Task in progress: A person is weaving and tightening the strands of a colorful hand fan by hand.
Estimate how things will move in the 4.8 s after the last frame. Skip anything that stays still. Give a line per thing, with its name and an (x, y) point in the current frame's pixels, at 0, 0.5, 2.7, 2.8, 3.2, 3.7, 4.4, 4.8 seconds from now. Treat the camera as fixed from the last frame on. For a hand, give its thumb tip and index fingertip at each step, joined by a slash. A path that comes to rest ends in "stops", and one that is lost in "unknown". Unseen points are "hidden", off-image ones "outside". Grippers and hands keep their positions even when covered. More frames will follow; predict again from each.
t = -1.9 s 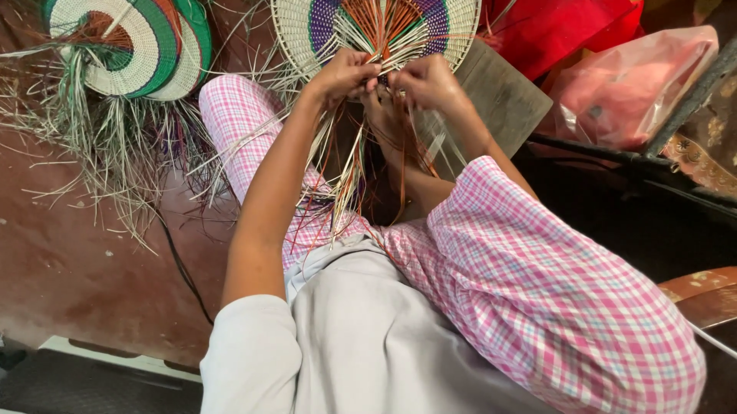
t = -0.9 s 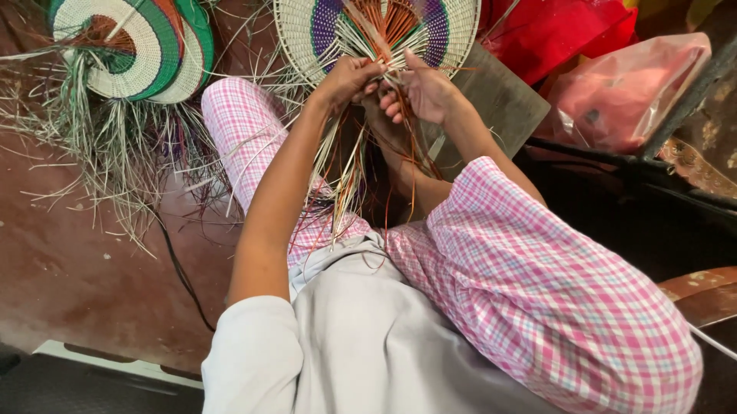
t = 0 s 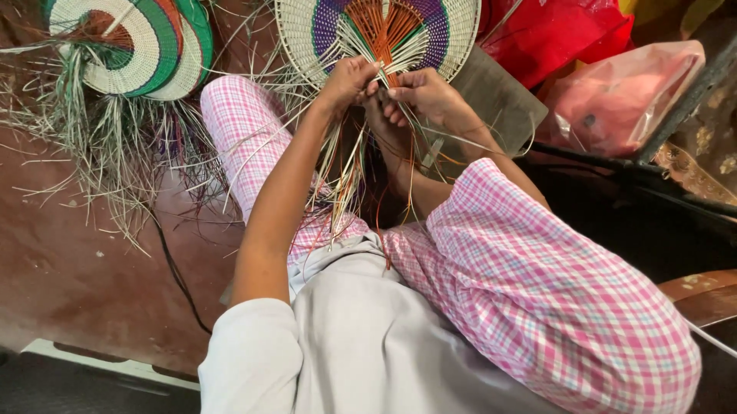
cream, purple and orange woven fan with loose strands: (378, 30) (380, 34) (391, 16) (392, 21) (389, 17) (389, 16) (386, 25) (386, 22)
left hand: (380, 65)/(373, 79) (377, 71)/(375, 82) (273, 106)/(273, 114) (293, 90)/(282, 78) (403, 104)/(424, 88) (449, 67)/(435, 54) (341, 54)/(341, 68) (372, 68)/(364, 83)
right hand: (388, 92)/(384, 100) (386, 88)/(393, 81) (400, 53)/(392, 57) (387, 55)/(398, 75) (379, 58)/(383, 71) (391, 44)/(392, 87) (396, 48)/(394, 93) (391, 44)/(397, 91)

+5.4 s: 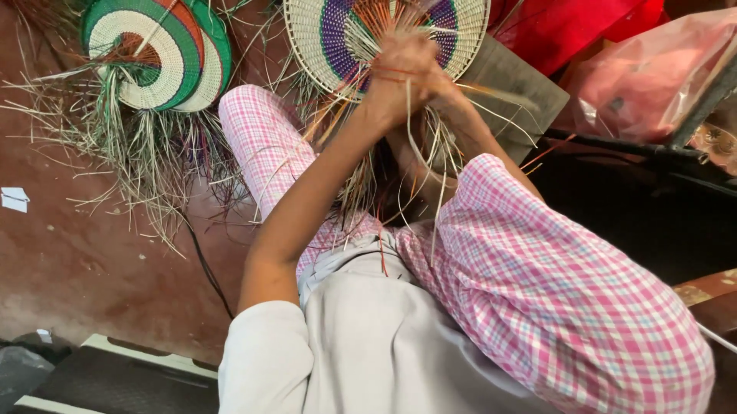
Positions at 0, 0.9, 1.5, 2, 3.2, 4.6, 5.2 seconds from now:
left hand: (421, 72)/(417, 70) (381, 129)/(372, 133) (302, 188)/(285, 205) (368, 108)/(343, 69) (400, 83)/(399, 82) (388, 79)/(386, 81) (387, 85)/(382, 86)
right hand: (397, 88)/(395, 87) (393, 74)/(396, 85) (394, 75)/(401, 87) (394, 76)/(407, 84) (395, 69)/(400, 82) (395, 81)/(393, 71) (394, 84)/(393, 83)

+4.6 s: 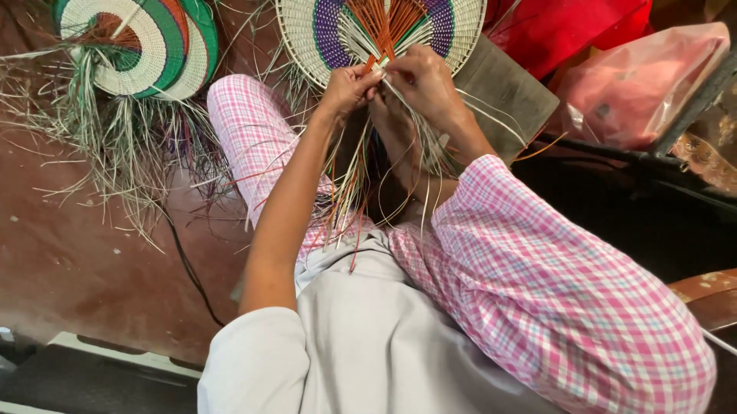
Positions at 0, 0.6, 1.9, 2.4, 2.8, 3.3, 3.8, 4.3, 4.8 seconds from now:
cream, purple and orange woven fan with loose strands: (380, 28) (378, 30) (378, 31) (378, 25) outside (384, 0) outside (374, 5) (370, 10)
left hand: (383, 75)/(381, 78) (382, 82)/(376, 83) (386, 64)/(385, 73) (391, 60)/(374, 86) (393, 54)/(379, 80) (395, 53)/(393, 72) (393, 37)/(389, 62) (391, 52)/(383, 63) (387, 54)/(362, 78)
right hand: (391, 78)/(390, 68) (391, 81)/(389, 80) (392, 80)/(390, 85) (473, 48)/(384, 49) unknown

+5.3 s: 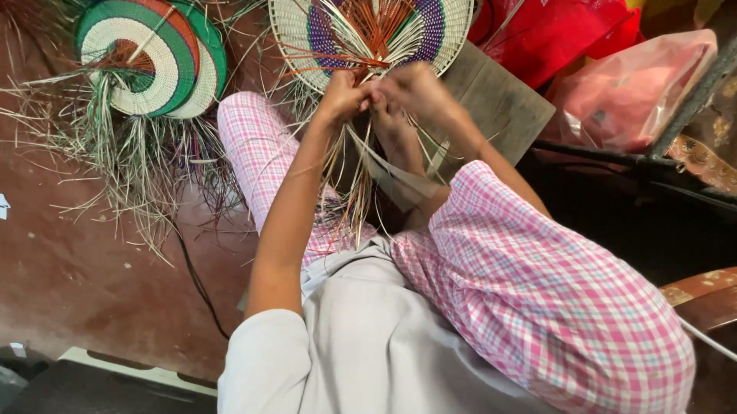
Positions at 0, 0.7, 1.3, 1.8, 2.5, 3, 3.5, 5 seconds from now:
left hand: (380, 80)/(376, 84) (377, 79)/(373, 83) (381, 76)/(378, 81) (381, 78)/(380, 76) (377, 74)/(380, 77) (373, 77)/(372, 87) (374, 87)/(375, 104) (362, 162)/(362, 176)
right hand: (375, 87)/(381, 101) (447, 128)/(421, 128) (391, 97)/(408, 93) (386, 118)/(377, 91) (378, 74)/(391, 88) (381, 73)/(386, 88) (382, 83)/(391, 80) (373, 68)/(393, 78)

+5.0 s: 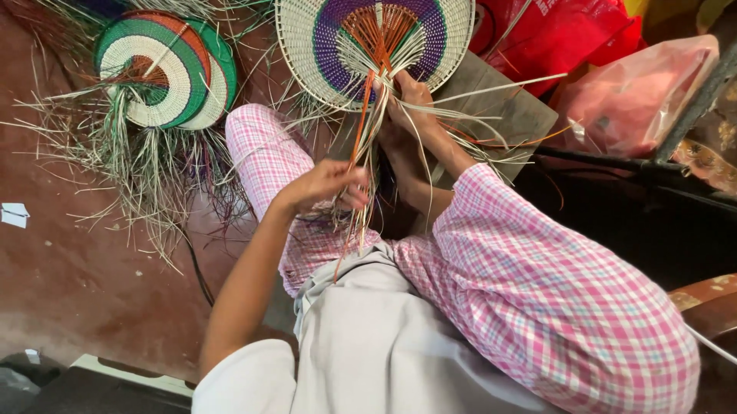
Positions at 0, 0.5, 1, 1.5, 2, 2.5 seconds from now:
cream, purple and orange woven fan with loose strands: (374, 36) (375, 40) (375, 51) (375, 41) (371, 47) (369, 45)
left hand: (365, 173)/(365, 187) (356, 244)/(363, 207) (293, 235)/(302, 242) (348, 76)/(351, 92) (369, 74)/(364, 83) (373, 97)/(370, 110)
right hand: (376, 82)/(396, 92) (377, 80)/(396, 90) (379, 77)/(385, 88) (386, 62)/(400, 87) (373, 72)/(389, 102) (370, 77)/(397, 79)

